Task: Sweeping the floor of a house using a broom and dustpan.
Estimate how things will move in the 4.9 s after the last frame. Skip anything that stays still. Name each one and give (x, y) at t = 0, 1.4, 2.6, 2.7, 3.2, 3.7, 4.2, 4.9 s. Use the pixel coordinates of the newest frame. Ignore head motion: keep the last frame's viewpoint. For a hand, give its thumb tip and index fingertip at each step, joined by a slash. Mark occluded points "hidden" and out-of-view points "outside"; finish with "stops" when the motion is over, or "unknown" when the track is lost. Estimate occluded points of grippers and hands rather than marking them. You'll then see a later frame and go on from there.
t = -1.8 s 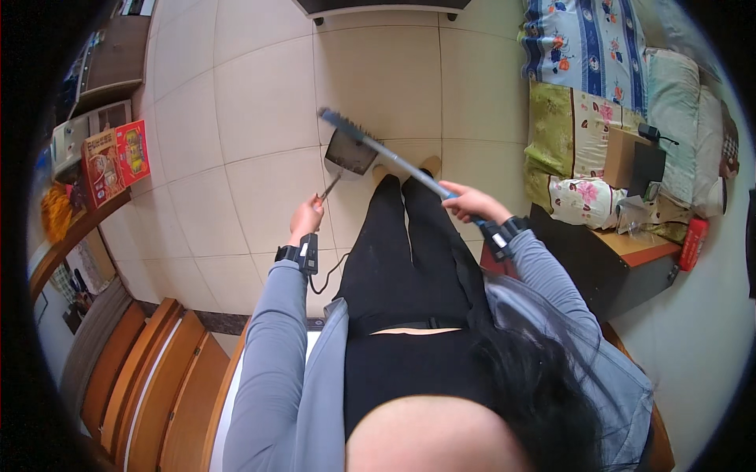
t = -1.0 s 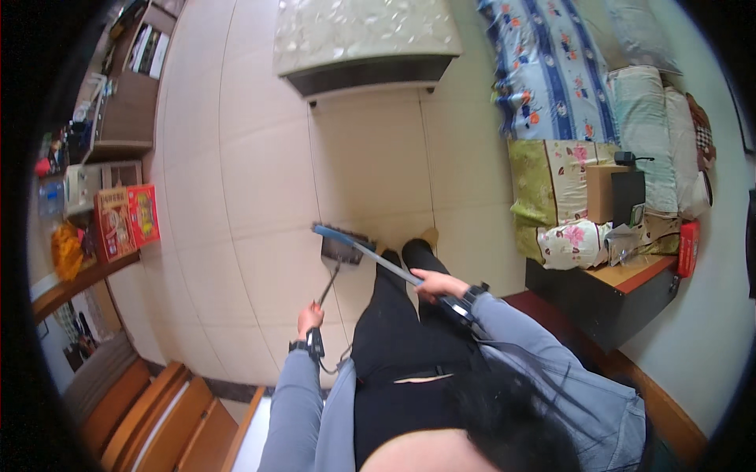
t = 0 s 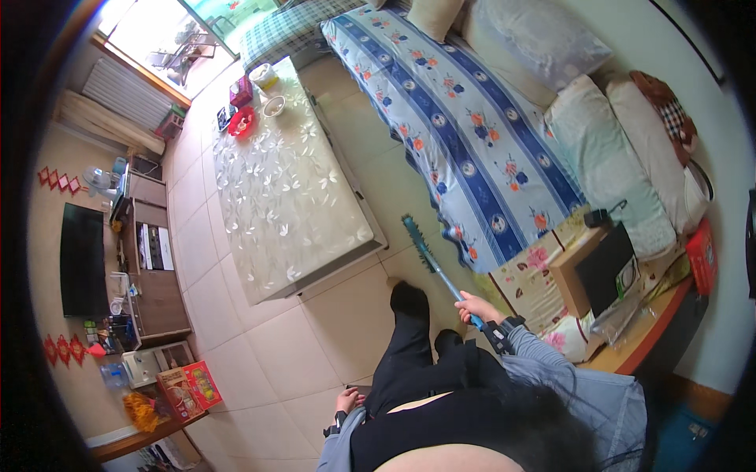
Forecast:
blue broom with gray handle: (439, 273) (349, 106) (435, 255) (435, 262) (411, 311) (343, 369) (311, 408) (292, 386)
long-handled metal dustpan: (358, 391) (358, 391) (358, 391) (358, 391) (358, 391) (358, 391) (365, 415) (409, 418)
left hand: (357, 392)/(358, 387) (372, 296)/(374, 299) (400, 408)/(401, 405) (408, 419)/(408, 415) (387, 458)/(386, 454) outside (350, 460)/(349, 458) (384, 468)/(389, 466)
right hand: (457, 306)/(457, 294) (365, 120)/(364, 113) (486, 283)/(472, 264) (487, 290)/(469, 272) (427, 316)/(428, 321) (357, 382)/(360, 378) (324, 407)/(321, 396) (308, 390)/(311, 384)

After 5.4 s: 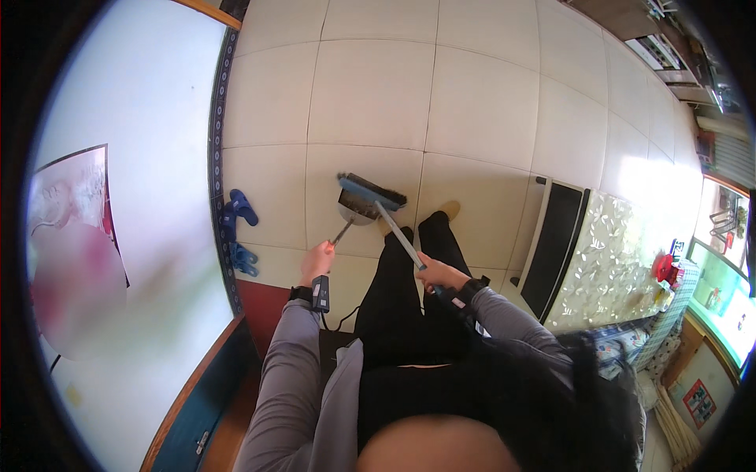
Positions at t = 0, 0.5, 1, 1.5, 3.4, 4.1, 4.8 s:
blue broom with gray handle: (398, 232) (403, 224) (428, 201) (514, 137) outside outside hidden
long-handled metal dustpan: (351, 221) (351, 220) (350, 216) (333, 188) outside outside outside
left hand: (331, 247)/(329, 247) (324, 257)/(325, 256) (326, 256)/(323, 253) (294, 209)/(294, 208) outside outside unknown
right hand: (420, 275)/(422, 254) (418, 270)/(423, 246) (461, 253)/(462, 249) (506, 167)/(507, 176) outside outside unknown

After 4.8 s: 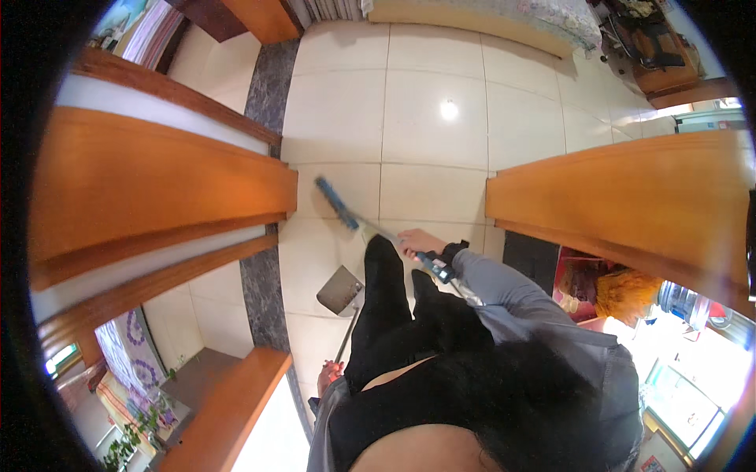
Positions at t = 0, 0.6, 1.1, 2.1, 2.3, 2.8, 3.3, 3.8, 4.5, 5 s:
blue broom with gray handle: (377, 229) (413, 154) (385, 118) (402, 99) (444, 98) (368, 39) (329, 24) (281, 6) (171, 32) (163, 30)
long-handled metal dustpan: (353, 307) (321, 235) (322, 185) (312, 90) (310, 85) (299, 78) (269, 53) (206, 45) (165, 48) (149, 47)
left hand: (334, 365)/(329, 363) (299, 296)/(299, 295) (298, 245)/(296, 246) (261, 122)/(259, 121) (261, 115)/(259, 116) (263, 110)/(260, 109) (249, 81)/(248, 83) (197, 57)/(198, 62) (162, 47)/(162, 53) (141, 50)/(141, 54)
right hand: (403, 248)/(404, 245) (431, 174)/(433, 178) (420, 135)/(417, 137) (418, 123)/(418, 123) (451, 120)/(452, 121) (381, 54)/(388, 58) (356, 27)/(355, 30) (290, 7)/(292, 9) (179, 26)/(181, 25) (171, 22)/(171, 22)

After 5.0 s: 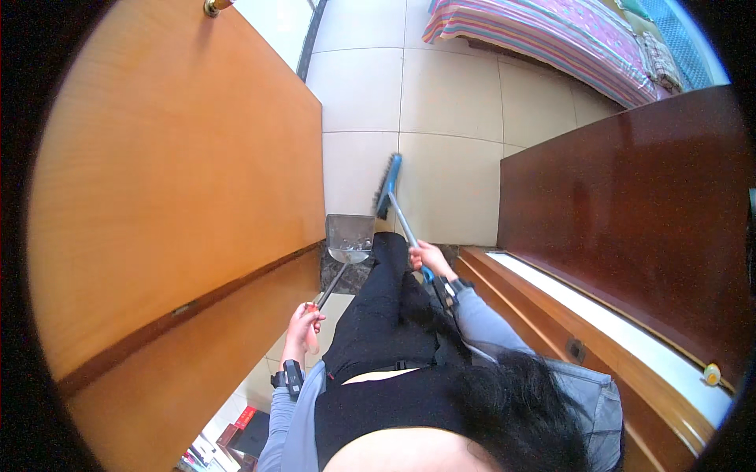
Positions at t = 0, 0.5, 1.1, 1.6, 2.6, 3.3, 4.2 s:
blue broom with gray handle: (403, 221) (468, 158) (518, 81) (493, 89) (454, 40) (436, 59) (422, 55)
long-handled metal dustpan: (347, 261) (361, 210) (405, 128) (410, 114) (386, 138) (367, 139) (367, 136)
left hand: (316, 312)/(315, 306) (335, 261)/(332, 255) (366, 169)/(360, 167) (376, 155)/(369, 157) (374, 191)/(370, 194) (353, 194)/(350, 196) (372, 175)/(367, 178)
right hand: (411, 247)/(412, 244) (474, 198)/(480, 189) (529, 103)/(527, 102) (493, 99)/(489, 101) (464, 54)/(466, 53) (440, 66)/(446, 65) (447, 48)/(442, 54)

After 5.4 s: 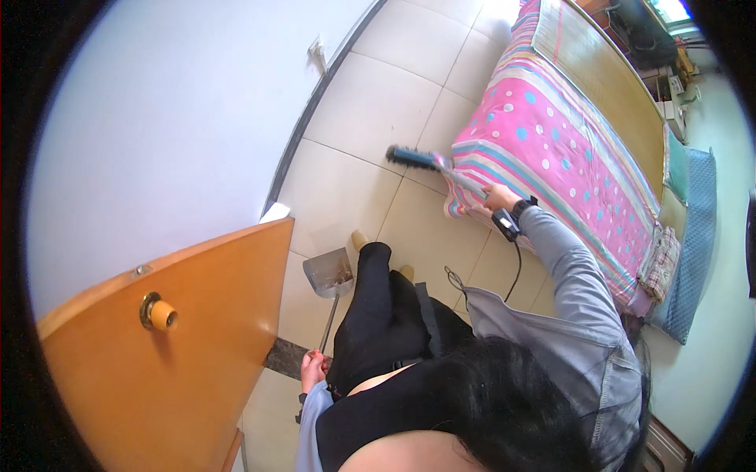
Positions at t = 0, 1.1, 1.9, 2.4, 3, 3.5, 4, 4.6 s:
blue broom with gray handle: (456, 178) (457, 89) (495, 79) (480, 28) (411, 1) (460, 15) (504, 18) (511, 47)
long-handled metal dustpan: (337, 294) (349, 210) (369, 117) (366, 81) (369, 52) (395, 39) (405, 15) outside
left hand: (320, 354)/(317, 351) (333, 281)/(329, 282) (344, 168)/(338, 167) (334, 113)/(330, 113) (362, 80)/(354, 82) (380, 57)/(373, 59) (389, 25)/(383, 26) outside
right hand: (487, 207)/(482, 195) (480, 99)/(480, 101) (524, 92)/(518, 90) (513, 40)/(506, 38) (432, 7)/(434, 9) (487, 29)/(483, 32) (525, 28)/(522, 30) (522, 59)/(519, 66)

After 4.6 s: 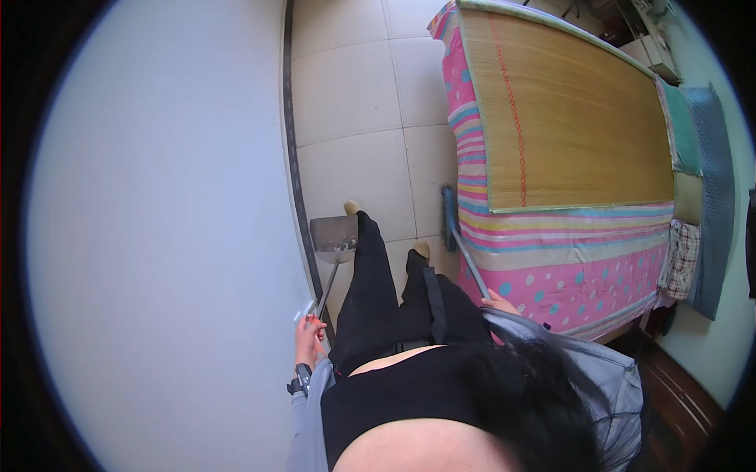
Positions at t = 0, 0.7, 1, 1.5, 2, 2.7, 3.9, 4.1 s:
blue broom with gray handle: (465, 254) (405, 148) (444, 132) (439, 57) (403, 55) (406, 109) (349, 140) (382, 103)
long-handled metal dustpan: (337, 261) (298, 180) (296, 168) (308, 140) (329, 112) (314, 128) (300, 153) (299, 154)
left hand: (318, 324)/(315, 316) (276, 243)/(274, 235) (273, 235)/(271, 227) (290, 202)/(287, 196) (294, 164)/(296, 163) (304, 168)/(305, 163) (276, 187)/(278, 187) (268, 202)/(269, 201)
right hand: (481, 298)/(482, 288) (405, 167)/(408, 169) (430, 146)/(428, 146) (451, 78)/(451, 76) (446, 94)/(437, 80) (403, 140)/(420, 135) (397, 164)/(394, 151) (447, 137)/(441, 128)

